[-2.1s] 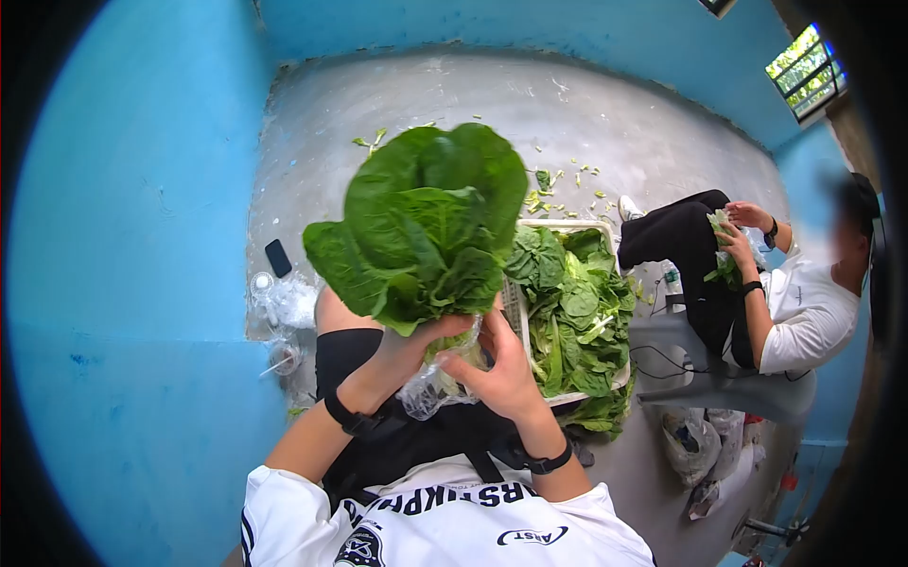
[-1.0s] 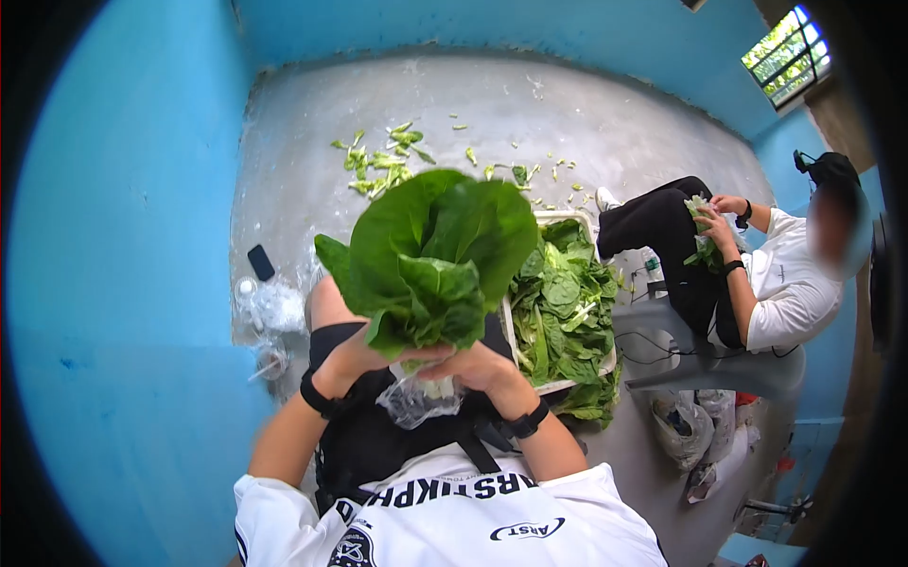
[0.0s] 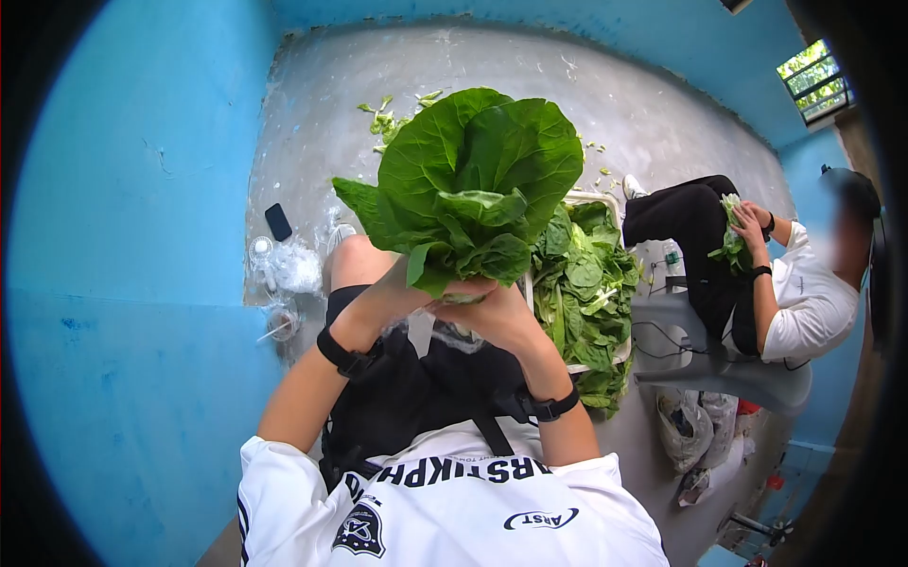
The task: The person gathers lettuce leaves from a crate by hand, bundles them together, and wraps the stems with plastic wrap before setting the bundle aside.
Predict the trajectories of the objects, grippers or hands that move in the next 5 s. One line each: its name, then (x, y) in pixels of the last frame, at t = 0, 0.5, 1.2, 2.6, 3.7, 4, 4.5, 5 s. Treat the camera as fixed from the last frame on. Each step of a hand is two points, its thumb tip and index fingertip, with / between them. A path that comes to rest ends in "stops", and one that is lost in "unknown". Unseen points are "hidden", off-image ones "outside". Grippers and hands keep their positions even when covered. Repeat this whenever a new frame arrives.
bundle of lettuce leaves: (463, 198) (427, 165) (214, 196) (354, 105) (492, 99) (482, 120) (509, 129) (500, 128)
clear plastic wrap: (457, 323) (466, 273) (330, 336) (505, 187) (540, 198) (520, 199) (533, 212) (524, 213)
left hand: (484, 290)/(480, 262) (476, 233)/(474, 218) (266, 261)/(282, 267) (447, 163)/(461, 146) (546, 169)/(542, 151) (531, 166)/(527, 162) (550, 185)/(539, 173) (545, 186)/(541, 179)
right hand: (434, 319)/(429, 291) (452, 269)/(489, 237) (472, 294)/(481, 243) (441, 246)/(434, 202) (513, 199)/(546, 166) (503, 201)/(531, 182) (509, 210)/(530, 201) (509, 212)/(538, 195)

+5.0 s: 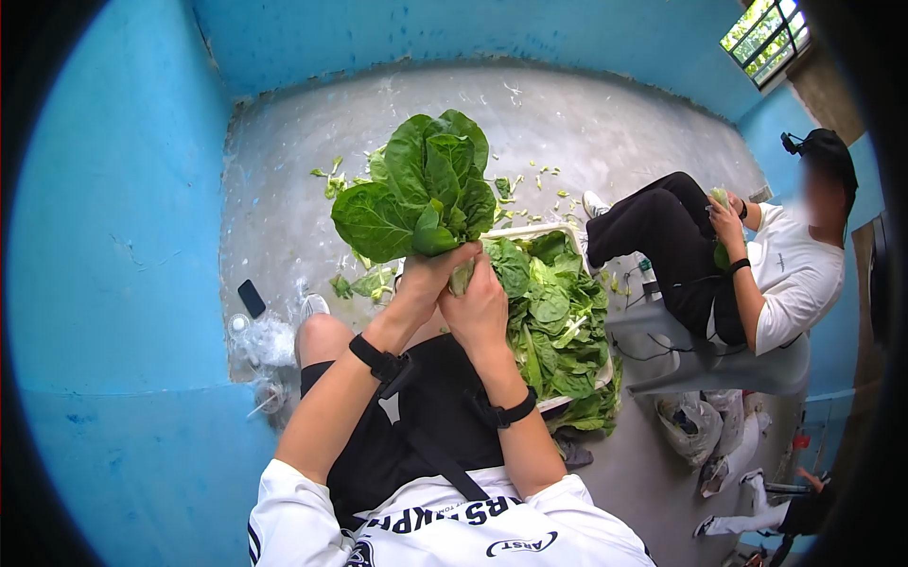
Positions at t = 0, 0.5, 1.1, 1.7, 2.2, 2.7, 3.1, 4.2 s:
bundle of lettuce leaves: (421, 196) (415, 182) (428, 191) (453, 210) (416, 225) (387, 221) (364, 234) (339, 252)
clear plastic wrap: (461, 276) (463, 278) (465, 281) (464, 327) (446, 347) (435, 315) (447, 298) (439, 298)
left hand: (474, 248)/(472, 239) (464, 240)/(466, 225) (477, 249)/(467, 235) (461, 272)/(469, 253) (449, 277)/(478, 269) (429, 264)/(456, 270) (421, 260)/(447, 260) (423, 281)/(425, 258)
right hand: (445, 279)/(472, 255) (447, 288)/(472, 249) (440, 283)/(452, 263) (459, 292)/(449, 285) (436, 321)/(430, 291) (417, 308)/(443, 282) (430, 308)/(460, 281) (444, 315)/(461, 287)

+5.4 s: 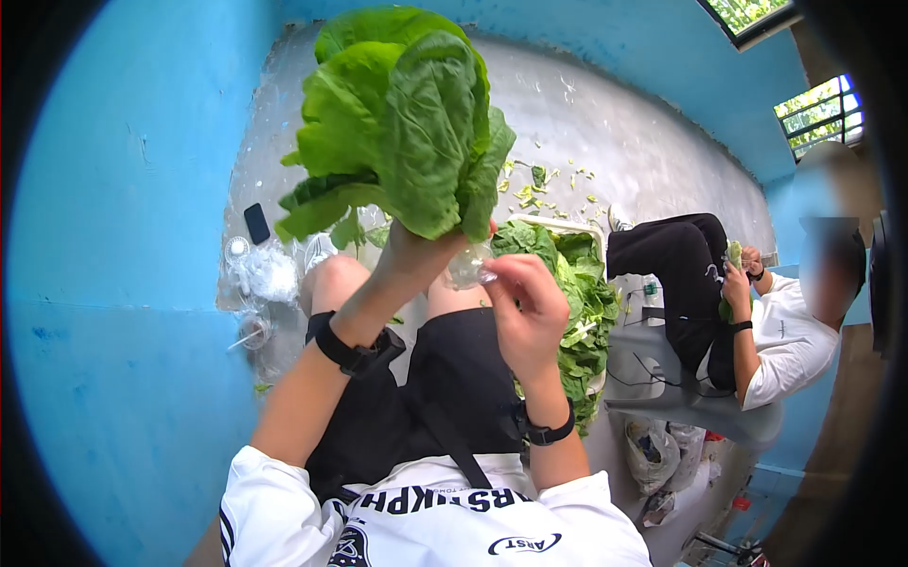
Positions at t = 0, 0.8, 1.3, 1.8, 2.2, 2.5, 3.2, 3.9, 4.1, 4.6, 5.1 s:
bundle of lettuce leaves: (400, 135) (386, 151) (439, 144) (477, 140) (486, 150) (504, 154) (482, 139) (479, 155) (473, 153) (476, 149) (557, 211)
clear plastic wrap: (468, 265) (465, 266) (494, 273) (513, 272) (518, 283) (516, 297) (507, 289) (515, 283) (530, 275) (534, 281) (554, 332)
left hand: (484, 232)/(485, 208) (479, 214)/(475, 203) (508, 233)/(517, 218) (525, 228)/(545, 225) (503, 223)/(524, 251) (516, 224)/(550, 253) (502, 210)/(527, 243) (514, 222)/(529, 240) (522, 218)/(541, 235) (518, 220)/(549, 239) (565, 274)/(591, 304)
right hand: (487, 279)/(491, 262) (474, 278)/(481, 273) (522, 259)/(529, 255) (535, 249)/(528, 244) (547, 257)/(539, 245) (542, 266)/(527, 255) (516, 272)/(520, 261) (534, 289)/(535, 283) (540, 304)/(549, 281) (539, 301)/(526, 274) (569, 321)/(543, 301)

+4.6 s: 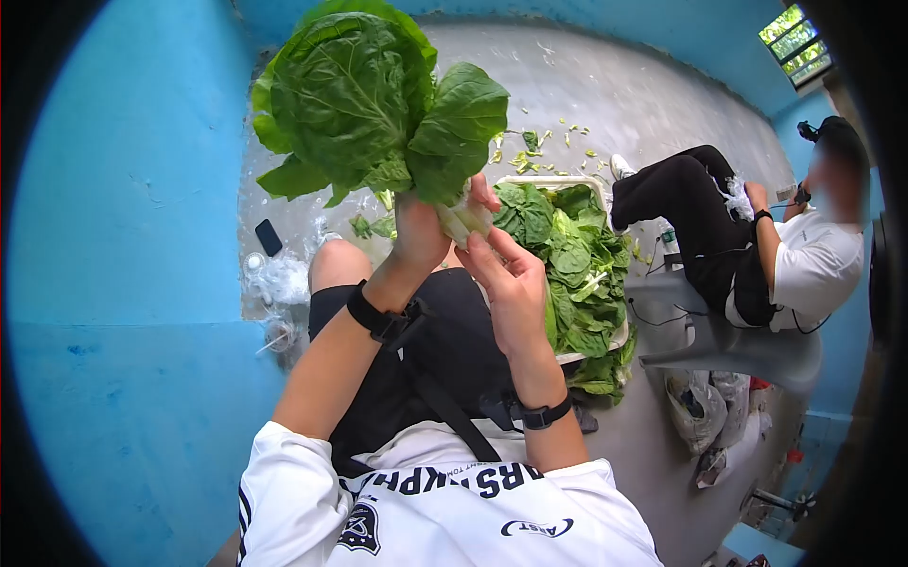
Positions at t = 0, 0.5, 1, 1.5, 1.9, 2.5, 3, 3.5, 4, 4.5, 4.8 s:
bundle of lettuce leaves: (380, 116) (483, 151) (467, 148) (470, 145) (515, 157) (682, 249) (633, 377) (631, 332) hidden hidden hidden
clear plastic wrap: (465, 220) (504, 269) (490, 255) (489, 260) (554, 278) (635, 302) (606, 394) hidden hidden hidden hidden
head of romaine lettuce: (570, 255) (570, 255) (570, 255) (570, 255) (570, 255) (570, 255) (570, 255) (570, 255) (559, 234) (561, 247) (579, 244)
left hand: (428, 165)/(467, 175) (500, 208)/(540, 235) (482, 195)/(519, 210) (488, 216)/(504, 215) (522, 239)/(522, 227) (536, 264)/(533, 244) (463, 233)/(466, 231) (451, 238)/(452, 232) (388, 234)/(391, 229) (386, 234)/(388, 231) (398, 232)/(402, 230)
right hand: (474, 238)/(467, 217) (531, 260)/(505, 245) (516, 242)/(503, 234) (494, 249)/(505, 218) (504, 257)/(507, 233) (647, 290)/(650, 281) (614, 382)/(615, 384) (613, 343)/(622, 351) (559, 215)/(572, 215) (553, 235)/(570, 232) (576, 222)/(602, 215)

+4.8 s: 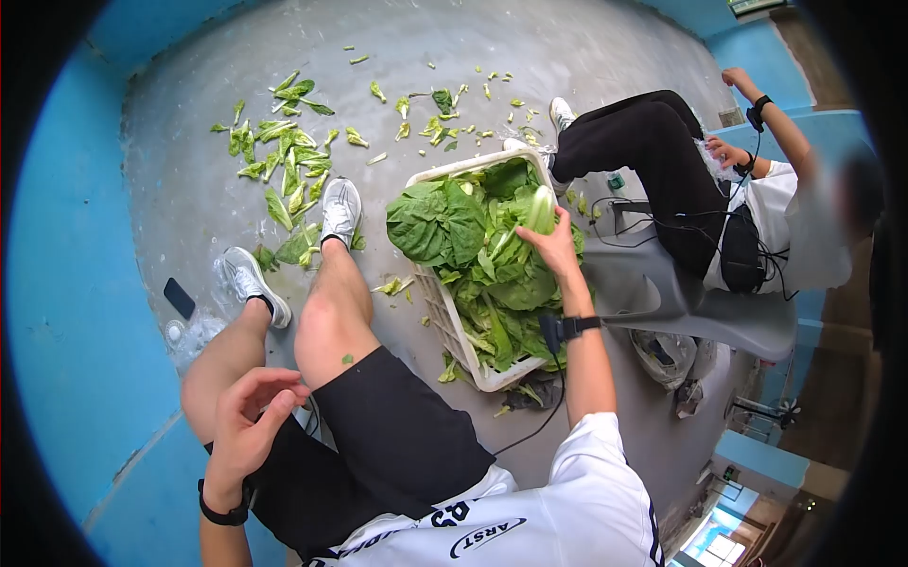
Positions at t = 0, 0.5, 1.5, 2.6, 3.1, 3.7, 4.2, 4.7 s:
head of romaine lettuce: (525, 248) (599, 310) (328, 396) (559, 400) (515, 294) (339, 312) (500, 356) (573, 326)
bunch of loose romaine leaves: hidden hidden (183, 386) (197, 436) (250, 323) (212, 401) (183, 364) (279, 371)
left hand: (290, 392)/(295, 376) (348, 447)/(364, 428) (335, 486)/(294, 427) (228, 430)/(221, 371) (364, 421)/(365, 382) (339, 450)/(332, 408) (209, 370)/(250, 389) (338, 406)/(355, 405)
right hand: (519, 229)/(551, 208) (603, 329)/(643, 320) (348, 503)/(337, 448) (391, 464)/(420, 419) (436, 464)/(457, 363) (379, 434)/(384, 370) (416, 428)/(422, 355) (466, 420)/(468, 357)

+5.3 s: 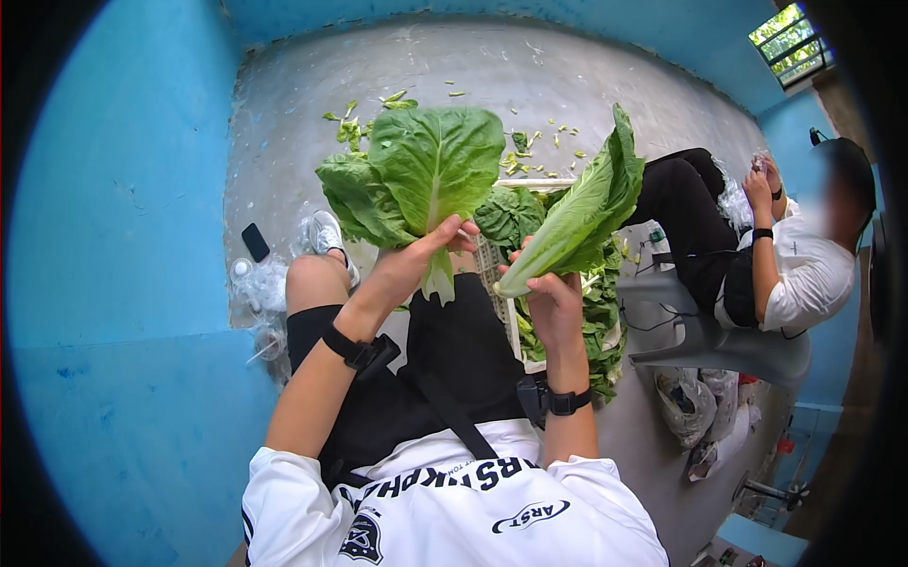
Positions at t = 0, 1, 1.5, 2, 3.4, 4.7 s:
head of romaine lettuce: (582, 215) (558, 179) (562, 194) (554, 170) (529, 169) (543, 199)
bunch of loose romaine leaves: (416, 184) (422, 174) (423, 179) (447, 177) (410, 164) (399, 154)
left hand: (457, 220)/(471, 221) (448, 236)/(449, 226) (447, 215)/(447, 219) (515, 215)/(505, 204) (487, 200)/(474, 194) (456, 196)/(457, 191)
right hand: (534, 284)/(535, 237) (507, 217)/(502, 212) (540, 235)/(530, 228) (503, 238)/(510, 211) (512, 212)/(512, 192) (506, 220)/(508, 198)

